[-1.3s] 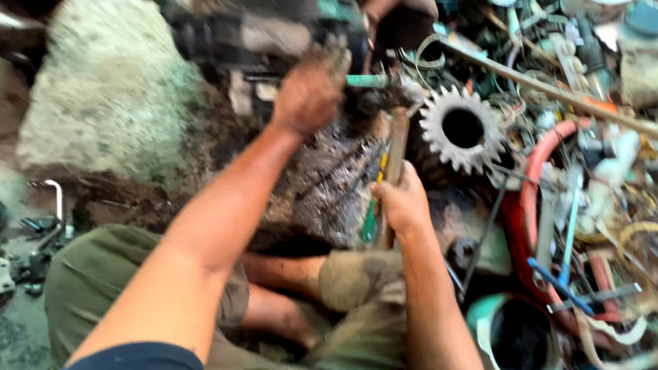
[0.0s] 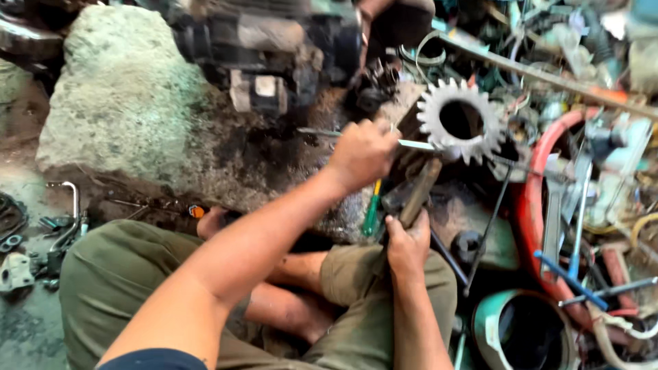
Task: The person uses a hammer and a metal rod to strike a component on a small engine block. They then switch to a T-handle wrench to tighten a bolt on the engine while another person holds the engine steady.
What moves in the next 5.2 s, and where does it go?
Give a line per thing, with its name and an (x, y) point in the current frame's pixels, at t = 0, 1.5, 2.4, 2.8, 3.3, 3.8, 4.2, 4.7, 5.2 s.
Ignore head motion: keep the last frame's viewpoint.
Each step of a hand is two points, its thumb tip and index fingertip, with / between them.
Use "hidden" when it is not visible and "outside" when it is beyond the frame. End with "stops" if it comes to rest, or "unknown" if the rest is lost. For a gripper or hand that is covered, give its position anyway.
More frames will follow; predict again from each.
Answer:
wooden-handled hammer: (414, 203) (393, 199) (396, 197) (388, 195) (385, 194) (398, 200) (373, 203) (325, 163) (336, 158)
thin metal rod: (365, 139) (301, 128) (329, 149) (294, 172) (283, 167) (286, 184) stops
left hand: (389, 151)/(391, 143) (284, 129)/(303, 129) (333, 147)/(338, 143) (316, 164)/(310, 158) (289, 169)/(299, 159) (228, 89)/(208, 86) (239, 103)/(245, 95) (264, 107)/(276, 108) (274, 108)/(288, 113)
right hand: (390, 217)/(403, 205) (389, 197)/(401, 187) (382, 215)/(395, 210) (374, 221)/(386, 213) (374, 216)/(384, 210) (383, 230)/(385, 211) (360, 238)/(371, 230) (309, 192)/(318, 186) (317, 184)/(326, 180)

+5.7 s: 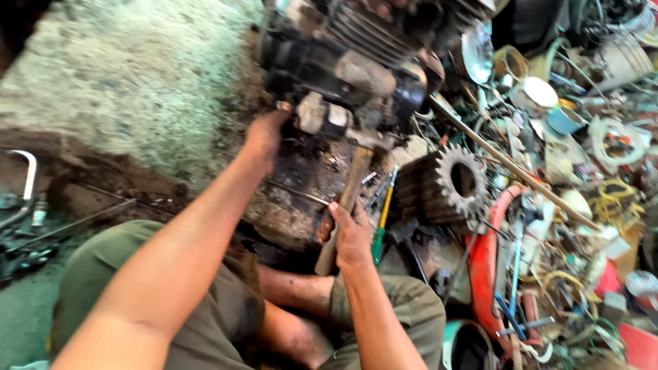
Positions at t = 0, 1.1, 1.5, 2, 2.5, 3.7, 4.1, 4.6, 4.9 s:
wooden-handled hammer: (352, 187) (396, 215) (402, 221) (335, 209) (338, 183) (326, 192) (315, 201) (322, 198) (345, 211)
left hand: (287, 106)/(297, 118) (267, 102)/(288, 119) (253, 102)/(273, 108) (251, 99)/(273, 101) (240, 92)/(259, 98) (239, 95)/(252, 101) (241, 95)/(257, 99) (231, 92)/(245, 98) (243, 93)/(262, 91)
right hand: (333, 205)/(336, 202) (375, 208)/(372, 211) (383, 213)/(379, 213) (320, 205)/(313, 209) (319, 204)/(325, 205) (307, 212)/(310, 212) (306, 214)/(308, 218) (308, 218)/(312, 217) (333, 208)/(330, 211)

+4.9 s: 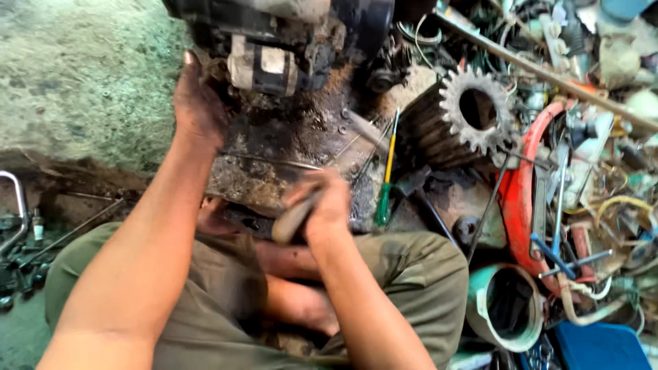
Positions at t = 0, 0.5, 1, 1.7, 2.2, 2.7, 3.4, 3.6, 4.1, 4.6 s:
wooden-handled hammer: (331, 177) (338, 174) (286, 141) (398, 174) (332, 167) (326, 145) (315, 168) (373, 174) (398, 170) (334, 189)
left hand: (187, 53)/(218, 46) (191, 50)/(227, 54) (189, 50)/(227, 65) (203, 54)/(235, 62) (200, 57)/(232, 64) (192, 61)/(222, 61) (200, 59)/(237, 59) (183, 54)/(216, 50) (188, 60)/(221, 57) (205, 64)/(236, 71)
right hand: (317, 174)/(314, 179) (325, 172)/(309, 180) (280, 184)/(282, 179) (360, 169)/(361, 171) (309, 164)/(308, 165) (310, 173)/(319, 175) (299, 175)/(295, 180) (345, 177)/(349, 183) (365, 164)/(372, 166) (314, 220)/(322, 206)

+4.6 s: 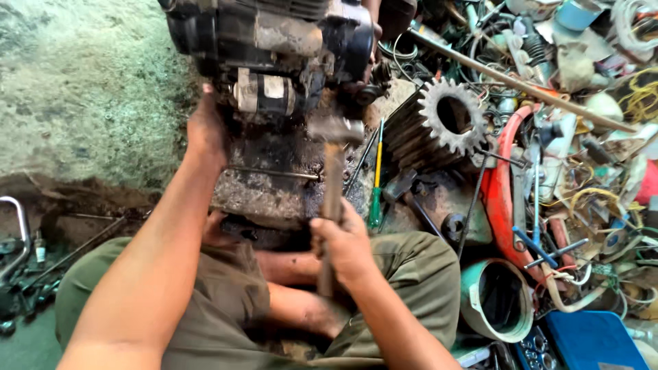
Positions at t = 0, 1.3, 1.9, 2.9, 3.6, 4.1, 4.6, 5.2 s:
wooden-handled hammer: (332, 190) (346, 196) stops
thin metal rod: (272, 173) (272, 173) (272, 173) (272, 173) (352, 235) (439, 303) (443, 287) (397, 178)
left hand: (209, 82)/(237, 86) (247, 159)/(238, 139) (236, 57)/(248, 46) (269, 94)/(246, 60) unknown
right hand: (315, 220)/(321, 207) (318, 247)/(326, 232) (342, 274)/(342, 251) (312, 249)/(321, 234) (353, 262)/(361, 249) (440, 332)/(468, 318) (434, 294)/(432, 295) (381, 238)/(377, 235)

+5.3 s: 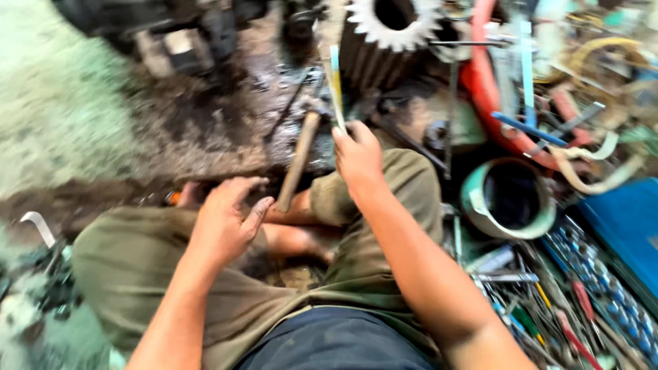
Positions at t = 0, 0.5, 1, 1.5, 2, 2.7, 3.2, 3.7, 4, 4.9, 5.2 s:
wooden-handled hammer: (302, 152) (302, 152) (302, 152) (302, 152) (302, 152) (339, 118) (359, 81) stops
thin metal rod: (335, 77) (376, 78) (376, 78) (376, 78) (376, 78) (376, 78) hidden hidden hidden hidden hidden
blue T-handle wrench: (527, 87) (562, 82) (612, 101) (302, 167) (270, 152) (246, 165) (242, 160) (256, 151) (273, 142) stops
long dark bolt: (288, 106) (288, 106) (288, 106) (288, 106) (288, 106) (288, 106) (315, 92) (338, 104) stops
left hand: (263, 202)/(253, 181) (281, 201)/(274, 185) (285, 198)/(281, 189) (264, 147)/(266, 141) (257, 143)/(255, 132) (245, 158)/(239, 151) (240, 166)/(234, 156) (254, 147)/(242, 135) (270, 140)/(258, 127) stops
right hand: (337, 130)/(337, 132) (508, 136)/(544, 116) (530, 100)/(540, 100) (306, 184)/(296, 169) (266, 178)/(257, 160) (317, 184)/(316, 175) (267, 154)/(265, 133) (301, 151)/(300, 142) (284, 204)/(274, 188) (279, 189)/(271, 185) (280, 189)/(271, 184)

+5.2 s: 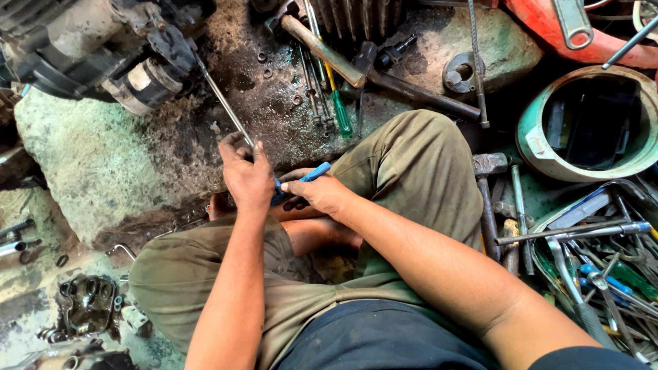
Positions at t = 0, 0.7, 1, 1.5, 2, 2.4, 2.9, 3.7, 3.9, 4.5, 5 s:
blue T-handle wrench: (252, 147) (252, 145) (256, 148) (273, 145) (294, 148) (293, 142) (282, 145) (282, 168) (274, 172) (288, 175) (286, 165)
left hand: (259, 144)/(240, 135) (260, 142)/(241, 134) (259, 146)/(247, 138) (297, 197)/(292, 181) (317, 180)/(311, 177) (340, 184)/(339, 180) (321, 182)/(336, 187) (284, 185)/(314, 197) (293, 199)/(307, 211) (303, 197)/(308, 203) (304, 193)/(323, 203)
right hand: (284, 186)/(278, 183) (284, 185)/(278, 182) (285, 187)/(279, 182) (294, 176)/(281, 162) (311, 182)/(305, 180) (282, 211)/(279, 189) (269, 217)/(269, 172) (304, 209)/(319, 185) (289, 211)/(304, 177) (298, 190)/(310, 181) (307, 200)/(313, 184)

